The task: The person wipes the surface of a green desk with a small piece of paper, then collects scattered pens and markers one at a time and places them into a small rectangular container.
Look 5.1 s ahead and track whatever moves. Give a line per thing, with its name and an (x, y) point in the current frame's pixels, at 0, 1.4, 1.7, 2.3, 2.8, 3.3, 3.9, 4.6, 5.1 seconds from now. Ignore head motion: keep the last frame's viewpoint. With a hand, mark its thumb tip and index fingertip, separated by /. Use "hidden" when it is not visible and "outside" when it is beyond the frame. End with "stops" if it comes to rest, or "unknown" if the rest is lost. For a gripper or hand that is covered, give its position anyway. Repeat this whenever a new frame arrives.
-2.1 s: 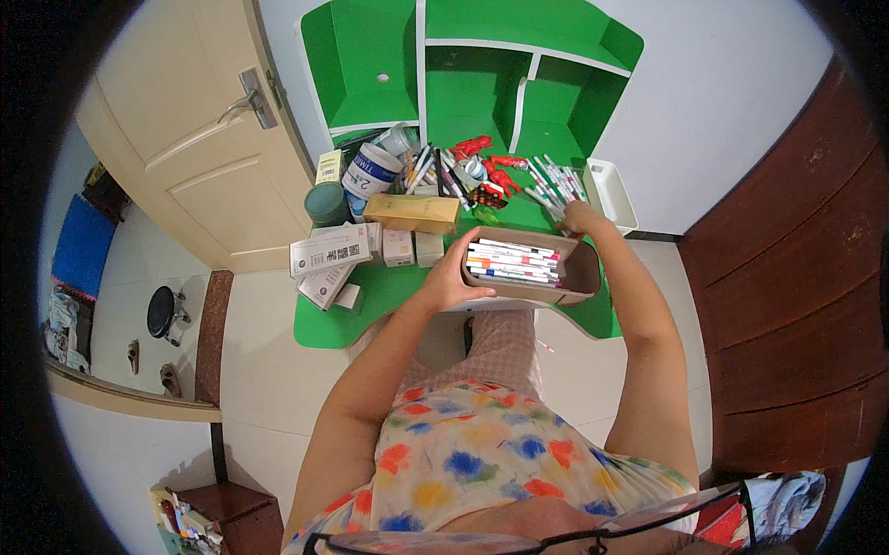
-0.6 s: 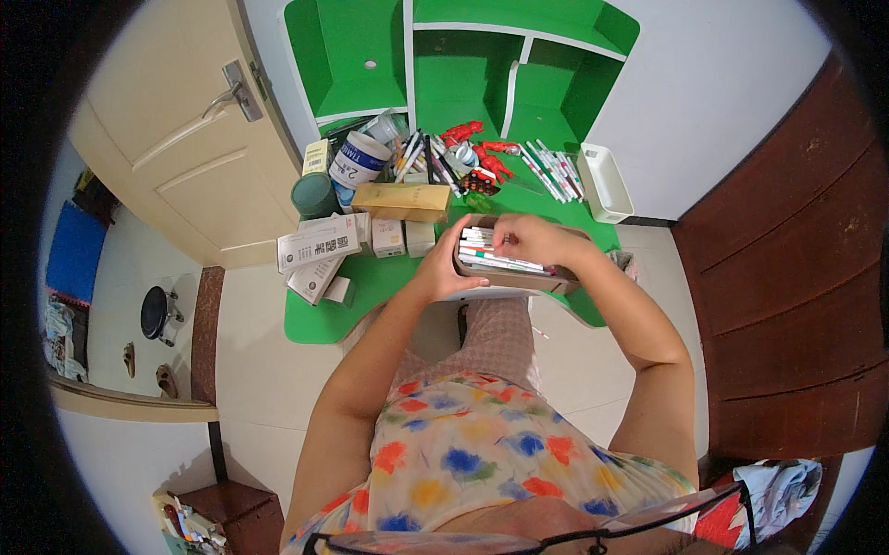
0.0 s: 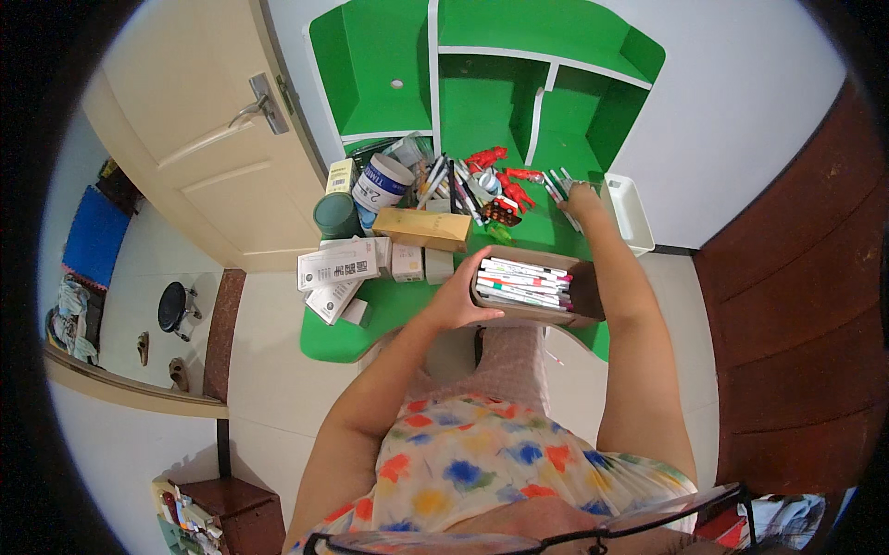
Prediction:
green marker: (572, 191) (540, 259) (512, 267) (511, 266) (519, 264) stops
bunch of white markers with purple and brown bands: hidden hidden hidden hidden (590, 201) (583, 207) (579, 224) (535, 250) (520, 285)
right hand: (557, 208)/(572, 196) (562, 291)/(565, 272) (544, 291)/(539, 268) (520, 275)/(524, 267) (565, 216)/(578, 197) (572, 210)/(580, 200) (563, 229)/(580, 214) (551, 272)/(549, 256) (523, 293)/(513, 263)

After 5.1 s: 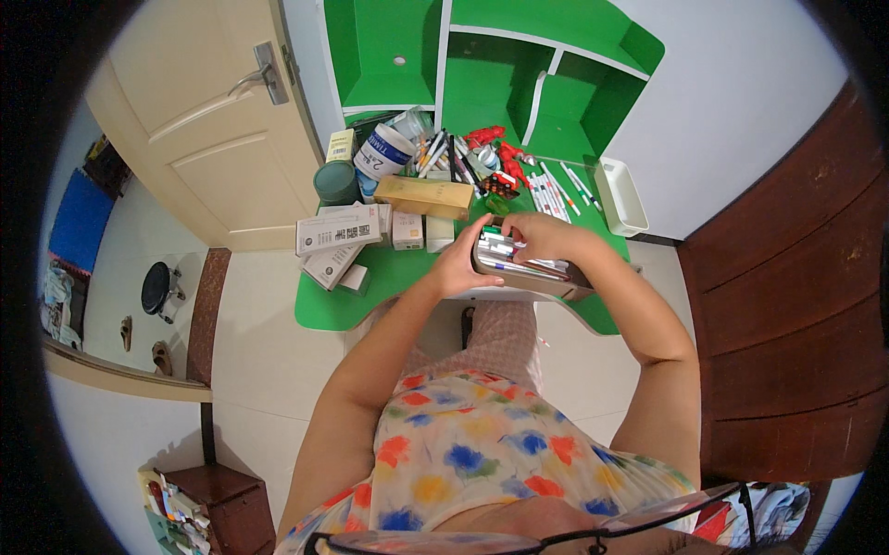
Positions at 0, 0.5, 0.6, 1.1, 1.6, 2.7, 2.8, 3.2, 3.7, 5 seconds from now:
bunch of white markers with colored bands: (547, 197) (547, 197) (547, 197) (547, 199) (546, 191) (548, 195) (552, 195) (545, 203) (544, 189) (515, 237)
right hand: (518, 264)/(508, 236) (519, 267)/(524, 258) (517, 262)/(524, 252) (539, 197)/(551, 186) (543, 209)/(555, 191) (559, 200)/(560, 194) (563, 200)/(563, 193) (556, 199)/(554, 193) (555, 201)/(556, 192) (525, 249)/(520, 226)

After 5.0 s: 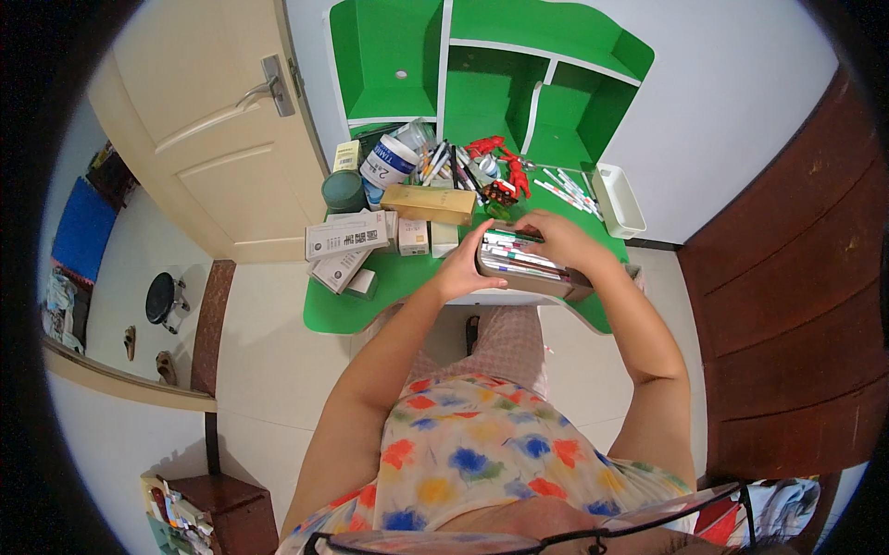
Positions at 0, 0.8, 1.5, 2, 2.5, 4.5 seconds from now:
handful of white markers: (569, 193) (569, 193) (565, 191) (562, 193) (545, 197) (561, 190)
right hand: (526, 252)/(520, 230) (504, 294)/(501, 246) (564, 204)/(565, 200) (564, 213)/(568, 196) (554, 213)/(563, 205) (546, 200)/(547, 194)

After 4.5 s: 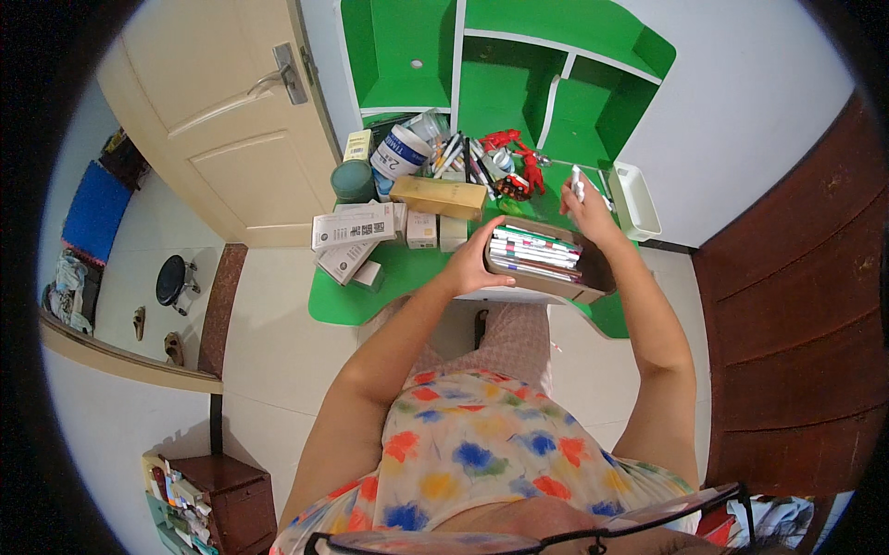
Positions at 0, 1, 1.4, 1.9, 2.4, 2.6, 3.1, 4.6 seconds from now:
handful of white markers: (576, 187) (534, 248) (536, 247) (538, 248) (538, 248) (538, 248) (538, 248) hidden
few white markers with green and orange bands: (594, 181) (594, 181) (594, 181) (594, 181) (589, 178) (586, 180) (569, 197) hidden
right hand: (561, 197)/(562, 190) (511, 275)/(512, 231) (507, 269)/(509, 226) (549, 196)/(558, 173) (577, 196)/(587, 174) (576, 197)/(586, 175) (574, 217)/(579, 209) unknown

